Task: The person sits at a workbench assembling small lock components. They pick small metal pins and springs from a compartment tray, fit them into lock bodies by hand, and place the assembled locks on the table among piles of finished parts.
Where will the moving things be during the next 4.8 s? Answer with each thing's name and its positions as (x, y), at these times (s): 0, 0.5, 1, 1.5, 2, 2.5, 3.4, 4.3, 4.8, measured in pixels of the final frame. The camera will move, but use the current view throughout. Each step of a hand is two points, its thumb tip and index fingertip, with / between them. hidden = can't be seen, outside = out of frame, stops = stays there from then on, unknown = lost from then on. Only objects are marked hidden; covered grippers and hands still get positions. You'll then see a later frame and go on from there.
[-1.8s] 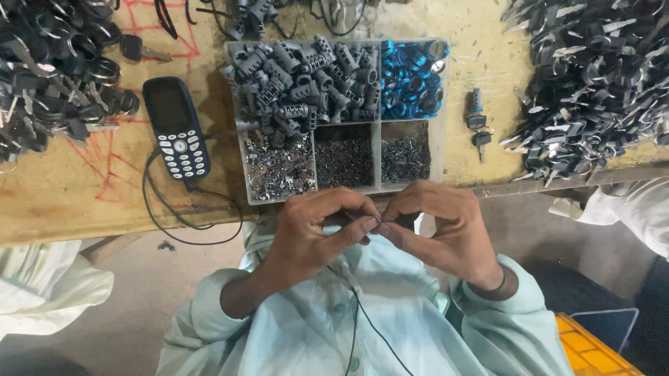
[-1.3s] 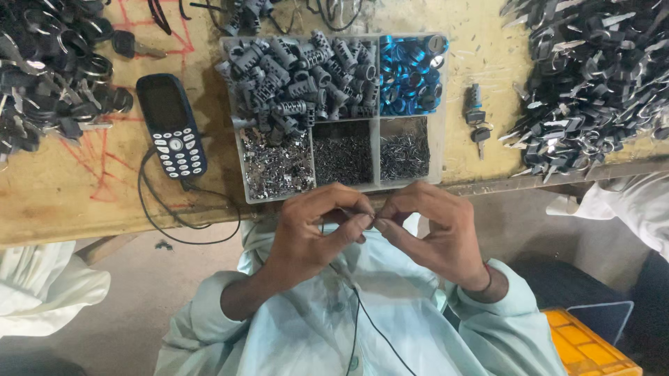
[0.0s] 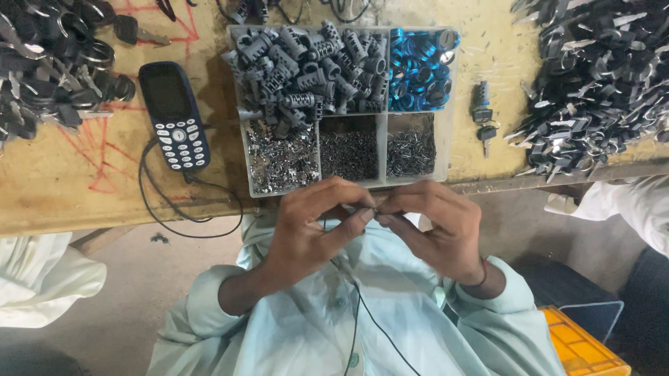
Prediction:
blue-capped lock cylinder with keys: (483, 115) (483, 115) (483, 115) (483, 115) (483, 115) (483, 115) (483, 115) (483, 115) (449, 167)
grey lock cylinder: hidden hidden (372, 192) (365, 194) (365, 199) (373, 202) (389, 192) (370, 203) (377, 205)
blue lock cap: hidden hidden hidden hidden hidden hidden (406, 193) (382, 204) (389, 206)
left hand: (368, 218)/(368, 206) (352, 221)/(358, 219) (351, 213)/(353, 208) (359, 203)/(353, 200) (360, 207)/(361, 194) (370, 206)/(373, 195) (373, 212)/(385, 198) (378, 209)/(383, 190) (379, 210)/(384, 192)
right hand: (381, 214)/(393, 201) (360, 142)/(373, 115) (383, 200)/(371, 179) (388, 199)/(373, 187) (449, 73)/(457, 65) (442, 67)/(453, 67) (418, 205)/(410, 180) (470, 152)/(478, 140) (429, 197)/(477, 178)

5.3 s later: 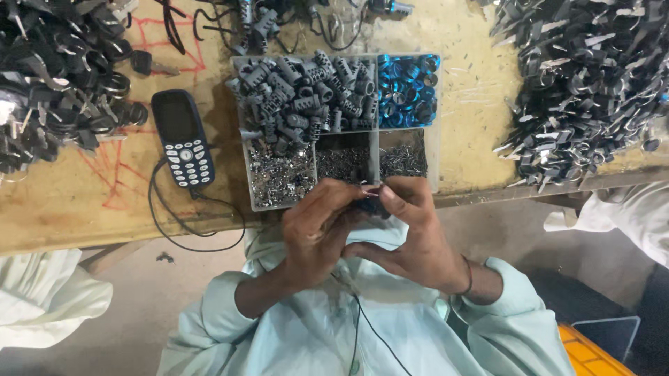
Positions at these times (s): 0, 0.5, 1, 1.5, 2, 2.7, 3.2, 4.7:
left hand: (364, 212)/(368, 190) (308, 202)/(304, 191) (289, 186)/(284, 182) (287, 192)/(286, 173) (305, 190)/(296, 171) (354, 203)/(354, 189) (349, 200)/(353, 186) (338, 198)/(343, 189)
right hand: (362, 249)/(392, 199) (390, 185)/(433, 107) (347, 182)/(351, 171) (362, 177)/(362, 173) (364, 176)/(367, 174) (376, 199)/(370, 197) (371, 196)/(367, 199) (361, 188)/(361, 184)

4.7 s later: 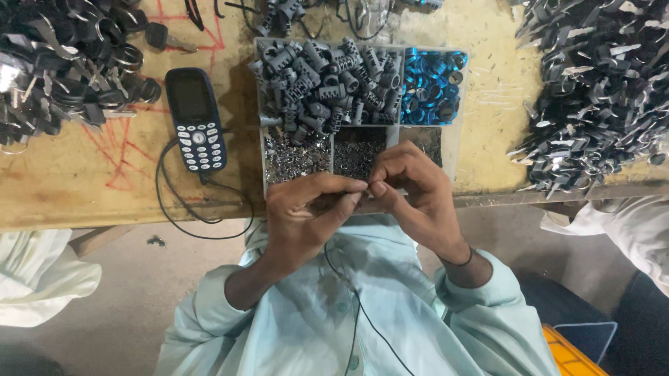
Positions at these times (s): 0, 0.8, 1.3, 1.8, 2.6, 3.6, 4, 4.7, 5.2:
left hand: (353, 193)/(359, 184) (350, 197)/(355, 188) (359, 197)/(357, 182) (369, 205)/(366, 200) (357, 188)/(363, 171) (364, 202)/(365, 192) (359, 199)/(361, 192) (370, 201)/(371, 193) (374, 203)/(372, 196)
right hand: (376, 184)/(376, 180) (378, 172)/(375, 165) (370, 196)/(380, 179) (401, 200)/(399, 187) (381, 183)/(379, 181) (378, 198)/(387, 180) (419, 180)/(423, 163) (426, 170)/(423, 160) (418, 188)/(416, 177)

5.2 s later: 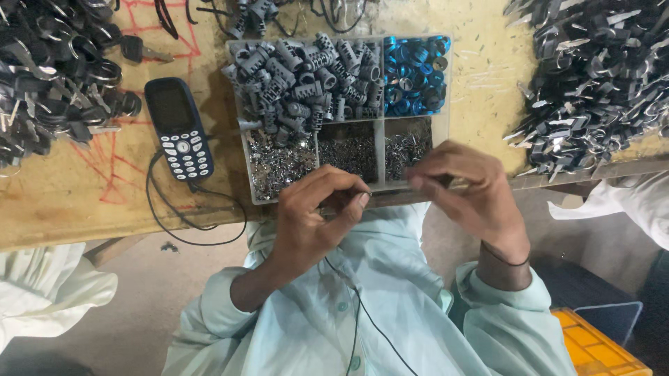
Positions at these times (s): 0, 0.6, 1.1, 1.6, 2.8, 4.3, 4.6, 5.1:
grey lock cylinder: hidden hidden hidden hidden (313, 123) (366, 197) (372, 213) (375, 196)
left hand: (364, 198)/(362, 191) (359, 193)/(360, 187) (365, 206)/(366, 197) (366, 210)/(367, 198) (357, 249)/(361, 247) (365, 209)/(362, 188) (364, 222)/(365, 210) (353, 220)/(372, 201)
right hand: (410, 179)/(407, 168) (431, 157)/(428, 147) (380, 212)/(381, 203) (382, 215)/(379, 199) (320, 139)/(324, 119) (364, 209)/(365, 177) (418, 91)/(423, 85) (404, 205)/(388, 186)

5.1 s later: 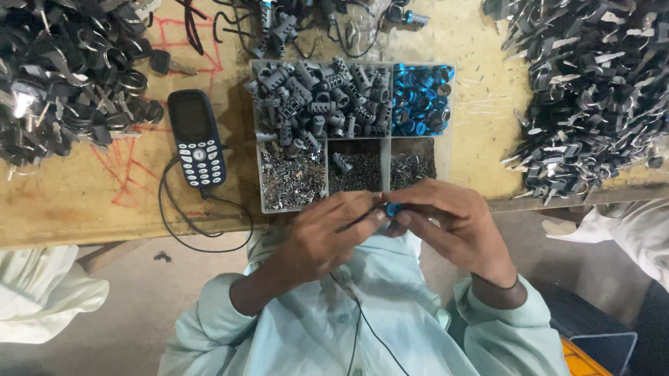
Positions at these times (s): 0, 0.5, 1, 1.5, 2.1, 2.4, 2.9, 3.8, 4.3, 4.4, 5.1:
grey lock cylinder: (380, 211) hidden hidden hidden hidden (472, 128) stops
blue lock cap: (392, 210) (380, 226) (379, 244) (388, 225) (427, 188) (446, 168) (480, 135) stops
pair of black-headed keys: hidden hidden hidden (457, 218) (416, 204) (491, 156) (488, 149) stops
left hand: (358, 233)/(377, 215) (367, 241)/(376, 224) (380, 249)/(389, 230) (378, 231)/(390, 212) (379, 234)/(375, 198) (303, 196)/(296, 193) (309, 200)/(298, 194) (358, 203)/(362, 185) (366, 202)/(363, 190) (367, 206)/(366, 193) (355, 201)/(356, 181)
right hand: (407, 221)/(392, 202) (389, 234)/(392, 204) (513, 140)/(516, 124) (453, 210)/(452, 204) (428, 201)/(421, 165) (460, 151)/(470, 132) (374, 192)/(373, 181) (388, 192)/(381, 196) (380, 190)/(379, 188) (379, 190)/(380, 187) (376, 192)/(384, 181)

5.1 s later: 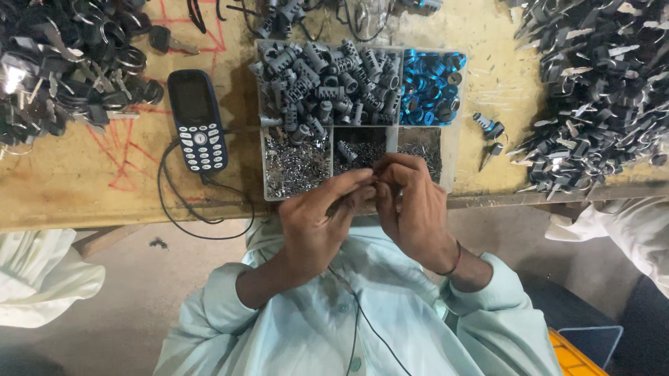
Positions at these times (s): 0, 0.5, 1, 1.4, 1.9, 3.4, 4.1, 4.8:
grey lock cylinder: (347, 150) (347, 150) (347, 150) (347, 150) (347, 150) (377, 164) (372, 200) (379, 214)
left hand: (360, 190)/(362, 169) (374, 210)/(379, 203) (366, 187)/(369, 184) (356, 189)/(353, 182) (367, 193)/(372, 189) (350, 207)/(352, 202) (362, 206)/(359, 204) (370, 219)/(362, 217)
right hand: (381, 181)/(390, 170) (386, 205)/(373, 179) (386, 186)/(390, 163) (426, 170)/(433, 161) (380, 200)/(393, 191) (378, 177)/(382, 158) (392, 205)/(379, 195) (390, 215)/(389, 207)

